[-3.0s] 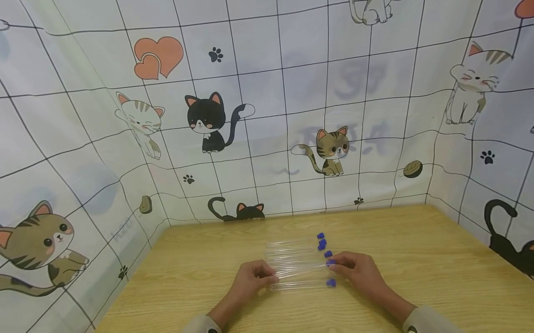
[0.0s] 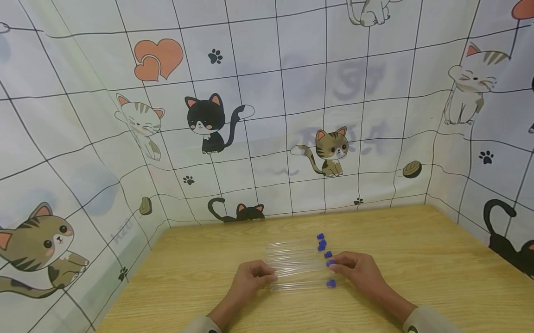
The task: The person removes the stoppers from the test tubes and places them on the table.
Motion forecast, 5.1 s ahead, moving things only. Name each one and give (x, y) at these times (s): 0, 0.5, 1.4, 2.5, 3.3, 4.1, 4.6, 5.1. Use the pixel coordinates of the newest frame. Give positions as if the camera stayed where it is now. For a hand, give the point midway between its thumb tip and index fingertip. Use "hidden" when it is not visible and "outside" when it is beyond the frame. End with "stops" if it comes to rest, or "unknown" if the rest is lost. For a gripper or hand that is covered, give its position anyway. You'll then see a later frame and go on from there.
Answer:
left hand: (279, 276) (280, 277) (276, 266) (274, 270) (276, 275) (279, 279) (283, 288) (283, 287)
right hand: (333, 265) (333, 264) (334, 260) (337, 268) (337, 270) (337, 279) stops

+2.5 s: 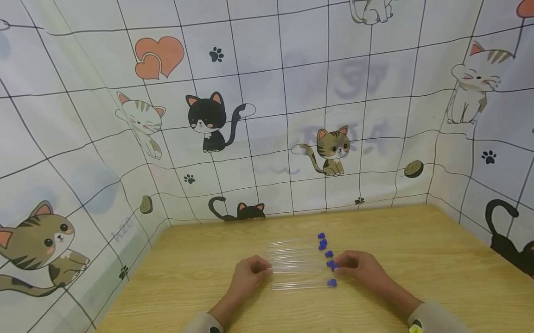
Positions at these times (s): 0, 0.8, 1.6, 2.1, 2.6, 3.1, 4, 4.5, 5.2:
left hand: (275, 270) (277, 275) (279, 279) (283, 288) stops
right hand: (338, 268) (338, 270) (338, 279) (338, 283) (336, 280) (336, 274) (335, 274) (336, 277) (337, 279)

